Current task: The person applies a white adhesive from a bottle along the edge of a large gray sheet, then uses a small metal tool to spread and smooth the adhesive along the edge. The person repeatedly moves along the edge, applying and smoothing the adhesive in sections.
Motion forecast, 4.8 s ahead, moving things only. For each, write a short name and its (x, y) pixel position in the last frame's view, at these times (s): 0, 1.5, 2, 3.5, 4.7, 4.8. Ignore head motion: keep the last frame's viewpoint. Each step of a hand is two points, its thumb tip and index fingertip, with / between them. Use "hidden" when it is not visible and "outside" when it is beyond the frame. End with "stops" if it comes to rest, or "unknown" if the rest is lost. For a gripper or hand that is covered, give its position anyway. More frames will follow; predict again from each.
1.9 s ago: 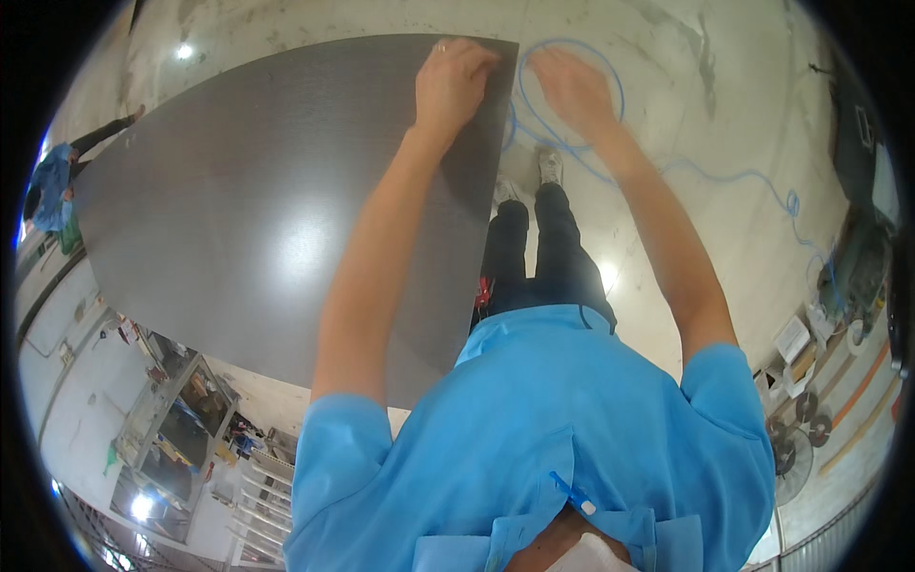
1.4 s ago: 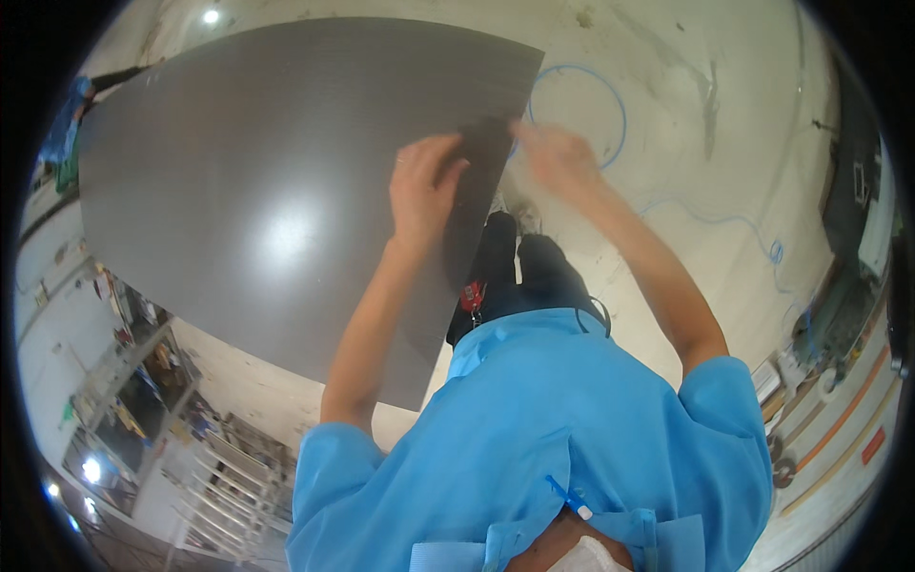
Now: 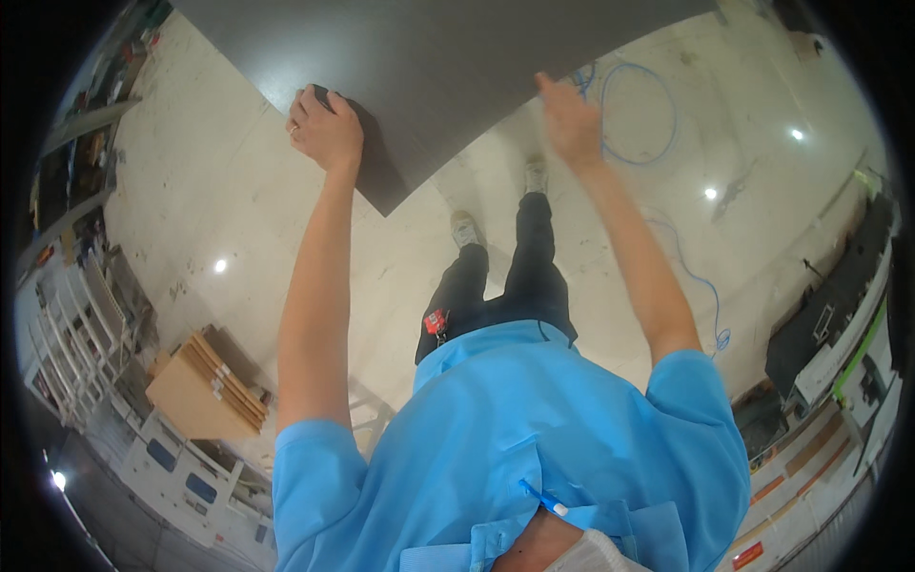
small flat metal blade: (536, 69) (367, 229) (693, 31) (547, 64) (427, 153) (428, 152)
left hand: (331, 94)/(308, 89) (314, 81)/(310, 56) (310, 85)/(295, 69) (316, 74)/(302, 58) (321, 67)/(307, 52) (322, 65)/(311, 50)
right hand: (548, 99)/(538, 76) (400, 236)/(388, 222) (692, 41)/(695, 39) (557, 90)/(550, 71) (447, 176)/(433, 160) (460, 159)/(449, 145)

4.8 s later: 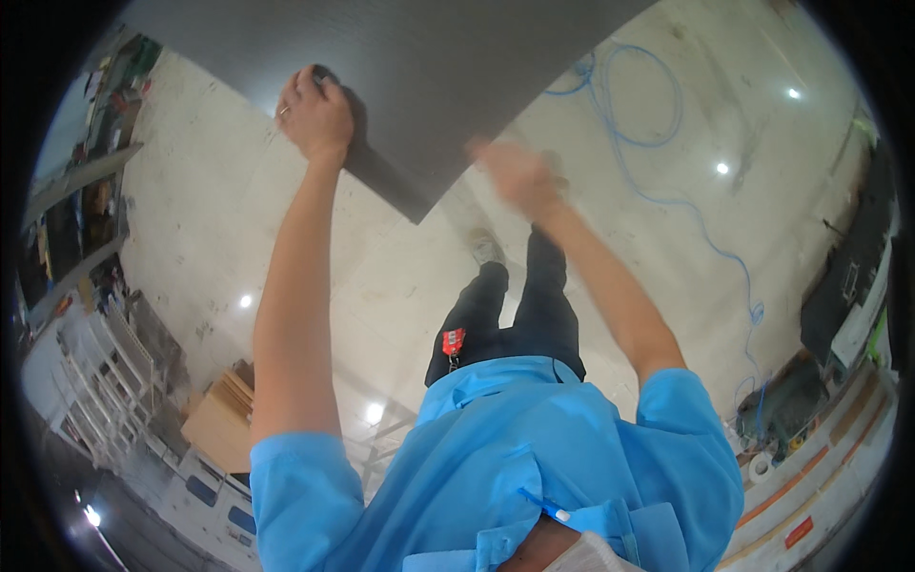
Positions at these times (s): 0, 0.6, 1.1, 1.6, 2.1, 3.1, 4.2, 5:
small flat metal blade: (453, 155) (461, 146) (468, 138) (508, 111) outside (565, 44) (638, 7) (441, 163)
left hand: (327, 78)/(312, 66) (328, 70)/(314, 60) (329, 70)/(317, 55) (323, 84)/(313, 66) (308, 116)/(295, 97) outside outside (360, 45)/(347, 19)
right hand: (487, 158)/(474, 144) (482, 160)/(468, 147) (477, 172)/(464, 157) (519, 136)/(520, 126) outside (588, 67)/(577, 43) (637, 17)/(639, 6) (459, 185)/(452, 163)

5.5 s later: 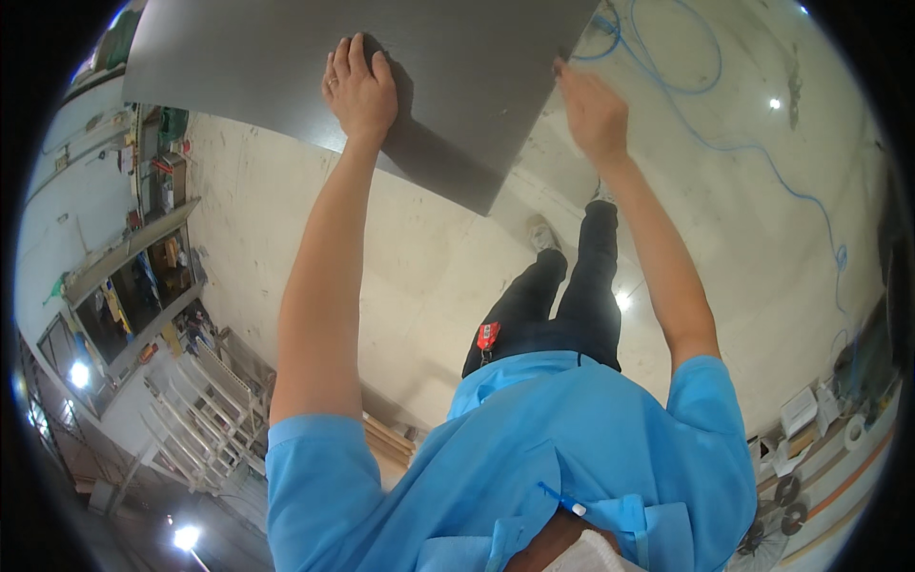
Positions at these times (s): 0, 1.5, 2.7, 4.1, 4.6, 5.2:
small flat metal blade: (558, 59) hidden hidden (566, 19) (586, 1) hidden
left hand: (379, 55)/(357, 35) outside outside outside unknown

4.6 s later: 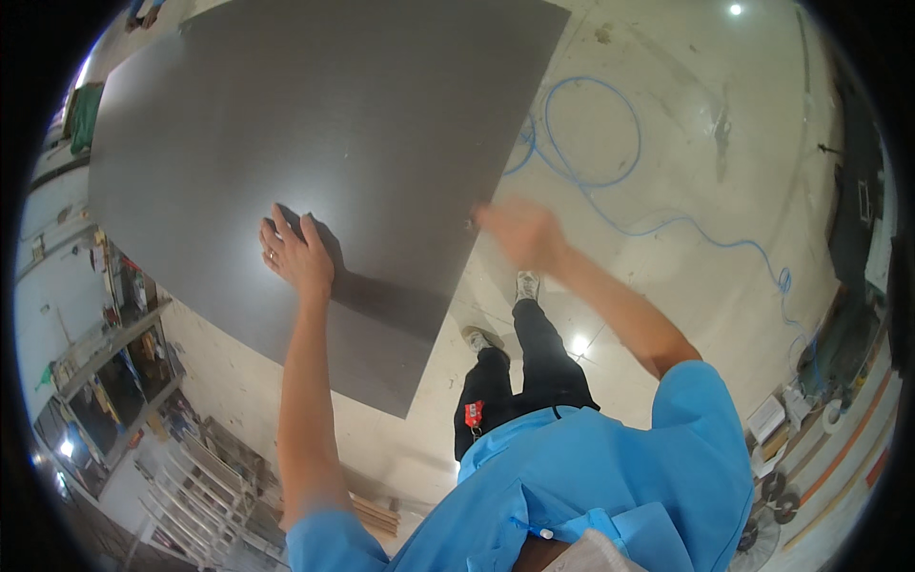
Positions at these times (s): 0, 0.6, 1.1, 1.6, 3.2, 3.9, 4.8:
small flat metal blade: (469, 217) (575, 8) (500, 154) (537, 75) hidden (415, 368) (621, 356)
right hand: (494, 224)/(480, 215) (573, 22)/(576, 17) (510, 180)/(501, 163) (546, 96)/(548, 84) (451, 315)/(445, 309) (424, 376)/(418, 371) (612, 364)/(606, 370)

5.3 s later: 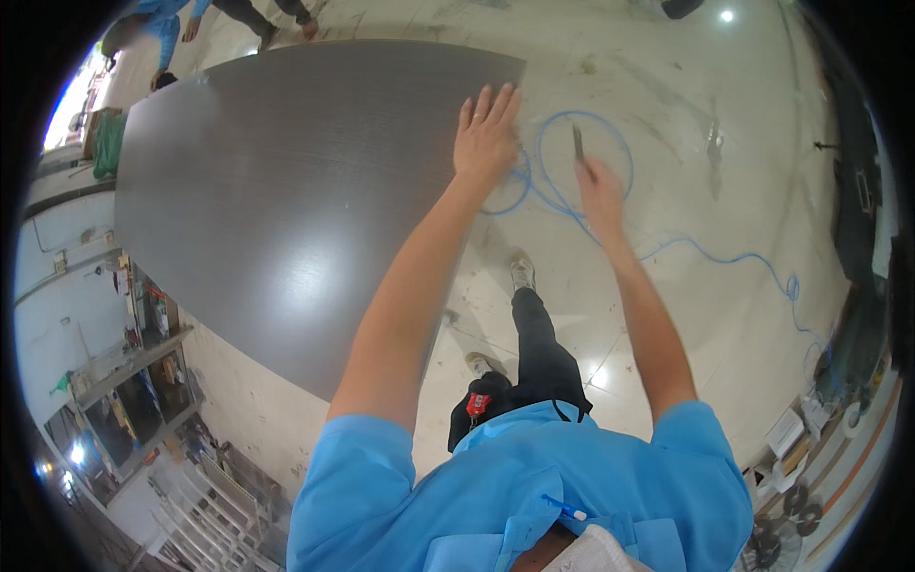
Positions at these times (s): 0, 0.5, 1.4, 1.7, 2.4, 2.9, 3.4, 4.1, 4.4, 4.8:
small flat metal blade: (578, 144) (521, 66) hidden hidden (607, 360) (636, 306) (610, 293) (570, 314) (597, 338) (609, 360)
left hand: (517, 124)/(519, 92) (523, 348)/(523, 339) (473, 450)/(472, 443) (460, 453)/(460, 443) (466, 235)/(470, 204) (515, 82)/(520, 57) (455, 277)/(456, 244) (419, 402)/(424, 386) (413, 394)/(417, 377) (414, 393)/(418, 377)
right hand: (579, 165)/(582, 163) (525, 77)/(519, 68) (436, 377)/(418, 371) (441, 417)/(437, 412) (607, 367)/(604, 372) (633, 314)/(637, 314) (608, 293)/(613, 300) (562, 325)/(570, 319) (592, 347)/(598, 347) (604, 366)/(608, 365)

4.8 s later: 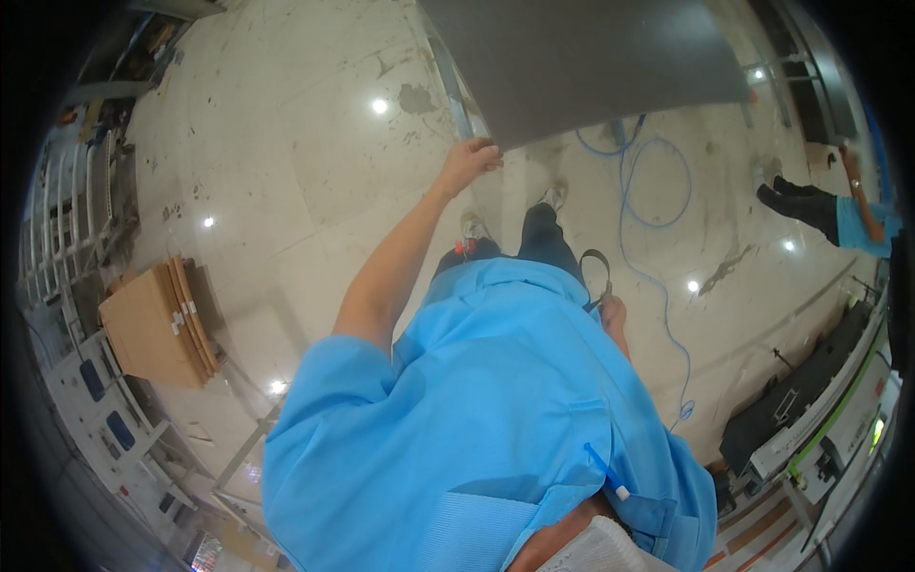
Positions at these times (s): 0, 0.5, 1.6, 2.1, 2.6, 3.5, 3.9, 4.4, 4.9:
small flat metal blade: (608, 292) (616, 267) (644, 220) (624, 36) (327, 83) hidden hidden hidden hidden
left hand: (495, 147)/(498, 145) (490, 151)/(490, 152) (474, 162)/(474, 165) (500, 172)/(501, 165) (326, 102)/(329, 94) outside outside unknown
right hand: (602, 292)/(601, 296) (611, 271)/(612, 278) (641, 225)/(637, 233) (608, 33)/(611, 28) (334, 90)/(337, 91) outside outside unknown

